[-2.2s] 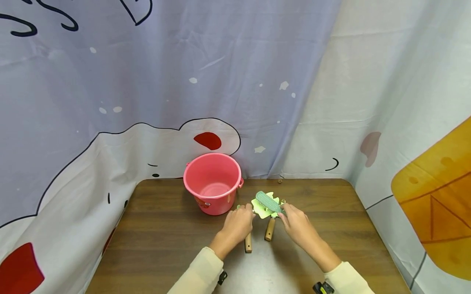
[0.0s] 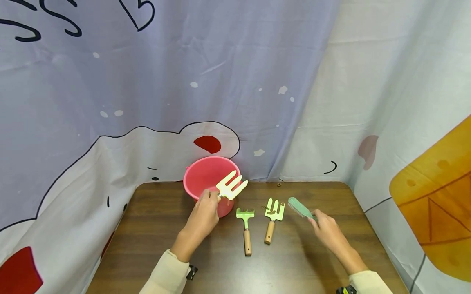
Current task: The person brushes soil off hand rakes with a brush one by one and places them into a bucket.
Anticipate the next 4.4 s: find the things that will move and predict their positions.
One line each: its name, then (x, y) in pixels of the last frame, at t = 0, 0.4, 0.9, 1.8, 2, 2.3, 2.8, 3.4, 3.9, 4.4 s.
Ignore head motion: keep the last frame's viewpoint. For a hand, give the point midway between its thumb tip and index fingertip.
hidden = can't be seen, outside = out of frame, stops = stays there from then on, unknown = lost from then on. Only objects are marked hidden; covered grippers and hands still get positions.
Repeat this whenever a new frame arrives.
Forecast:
light green hand fork with wooden handle: (223, 193) (211, 184) (205, 180) (209, 192) (210, 193) (210, 195) (209, 197) (206, 196) stops
left hand: (217, 199) (205, 196) (200, 190) (204, 188) (205, 190) (207, 192) (208, 194) (212, 183) (223, 185) (235, 198)

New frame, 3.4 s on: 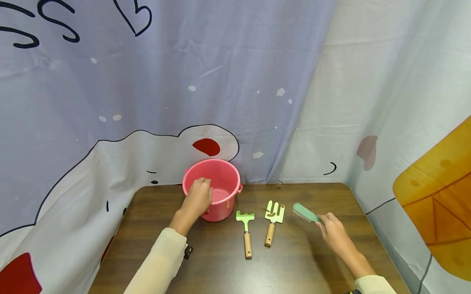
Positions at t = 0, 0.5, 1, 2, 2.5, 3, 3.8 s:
left hand: (212, 185) (222, 187) (235, 200) (246, 232) (247, 232) (245, 235) (235, 232)

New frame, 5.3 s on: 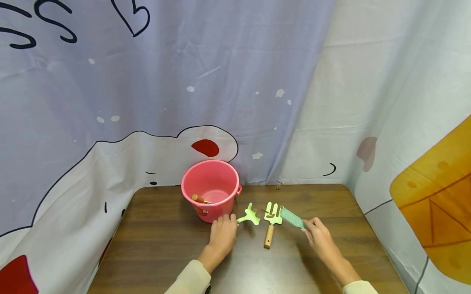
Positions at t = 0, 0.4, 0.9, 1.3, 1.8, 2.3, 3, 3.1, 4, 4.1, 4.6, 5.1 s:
mint green scrub brush: (296, 220) (293, 218) (289, 215) (280, 211) (274, 212) (276, 211) (279, 210) (279, 210) (280, 208) (278, 208) (270, 213) (275, 211)
light green hand rake with wooden handle: (238, 220) (243, 216) (247, 214) (249, 212) (253, 212) (253, 211) (253, 213) stops
left hand: (235, 222) (237, 218) (238, 214) (239, 212) (243, 211) (244, 210) (244, 212) stops
right hand: (302, 223) (298, 221) (294, 218) (286, 214) (280, 213) (282, 212) (285, 212) (286, 211) (286, 210) (283, 211) (276, 214) (281, 212)

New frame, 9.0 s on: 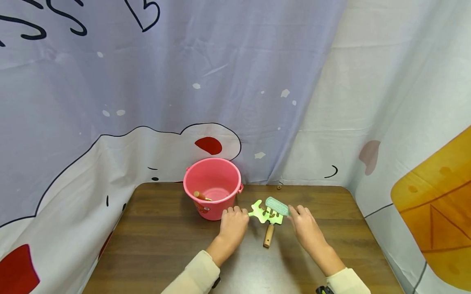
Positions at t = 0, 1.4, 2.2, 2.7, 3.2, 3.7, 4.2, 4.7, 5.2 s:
mint green scrub brush: (282, 209) (276, 210) (270, 216) (274, 213) (279, 210) (275, 210) (270, 217) (276, 215) (288, 209)
right hand: (287, 210) (284, 211) (278, 217) (282, 214) (286, 212) (282, 212) (279, 217) (287, 215) (295, 212)

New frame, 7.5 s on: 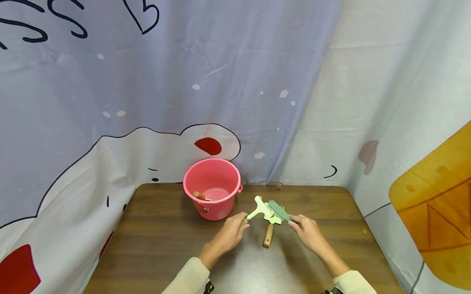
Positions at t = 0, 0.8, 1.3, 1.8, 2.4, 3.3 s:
mint green scrub brush: (283, 214) (279, 206) (283, 212) (293, 211) (301, 215) (306, 216)
light green hand rake with wooden handle: (249, 217) (253, 219) (247, 211) (220, 192) (207, 180) (217, 185)
left hand: (249, 221) (252, 223) (247, 213) (219, 195) (204, 184) (213, 188)
right hand: (289, 217) (284, 212) (286, 215) (298, 216) (305, 219) (312, 220)

